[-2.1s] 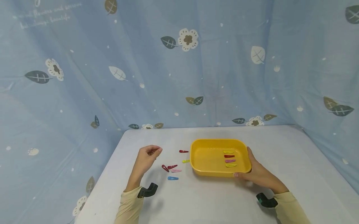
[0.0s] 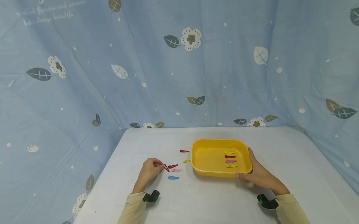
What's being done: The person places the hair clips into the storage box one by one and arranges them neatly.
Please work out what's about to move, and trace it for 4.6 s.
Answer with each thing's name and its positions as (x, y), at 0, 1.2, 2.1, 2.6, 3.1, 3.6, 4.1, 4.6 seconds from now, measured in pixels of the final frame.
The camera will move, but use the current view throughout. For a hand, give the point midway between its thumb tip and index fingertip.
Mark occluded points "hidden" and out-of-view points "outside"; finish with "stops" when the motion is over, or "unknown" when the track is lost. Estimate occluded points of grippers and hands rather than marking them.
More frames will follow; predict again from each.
red hair clip: (166, 168) (167, 170) (164, 168) (166, 166) (168, 164) (174, 161) (180, 157) (186, 151)
left hand: (161, 168) (160, 170) (158, 169) (159, 167) (162, 167) (169, 163) (175, 160) (181, 155)

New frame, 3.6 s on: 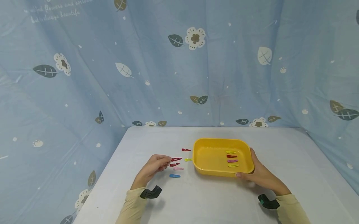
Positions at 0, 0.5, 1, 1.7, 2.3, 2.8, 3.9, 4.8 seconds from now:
red hair clip: (176, 159) (183, 155) (189, 150) (198, 144) (205, 142) (211, 142) (218, 142) (220, 144)
left hand: (170, 162) (177, 159) (183, 153) (192, 148) (199, 146) (205, 145) (213, 144) (215, 146)

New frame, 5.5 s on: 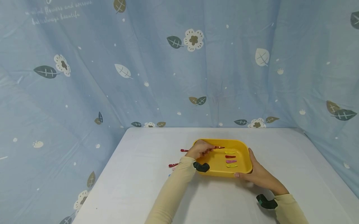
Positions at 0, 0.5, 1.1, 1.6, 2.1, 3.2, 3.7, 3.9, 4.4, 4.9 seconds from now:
left hand: (214, 150) (214, 151) (214, 152) (214, 153) (214, 154) (215, 151) (212, 141) (205, 140) (191, 142) (184, 146)

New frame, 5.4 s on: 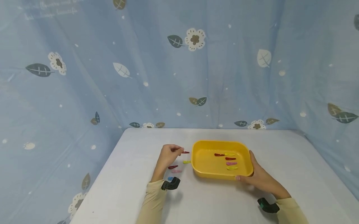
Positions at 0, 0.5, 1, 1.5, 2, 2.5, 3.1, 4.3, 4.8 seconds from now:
yellow hair clip: (187, 162) (187, 162) (187, 162) (187, 162) (188, 162) (187, 162) (186, 158) (182, 155) (182, 151)
left hand: (182, 150) (180, 154) (180, 158) (181, 162) (183, 164) (183, 165) (181, 163) (176, 156) (175, 154)

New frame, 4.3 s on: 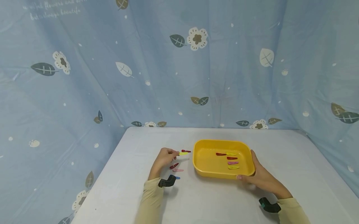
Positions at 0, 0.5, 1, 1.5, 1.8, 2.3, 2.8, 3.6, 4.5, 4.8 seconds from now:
yellow hair clip: (184, 154) (184, 150) (188, 147) (193, 146) (197, 145) (202, 146) (208, 146) (217, 148) (221, 151) (222, 152)
left hand: (178, 155) (177, 153) (181, 149) (187, 148) (191, 147) (196, 148) (202, 149) (210, 151) (215, 154) (216, 155)

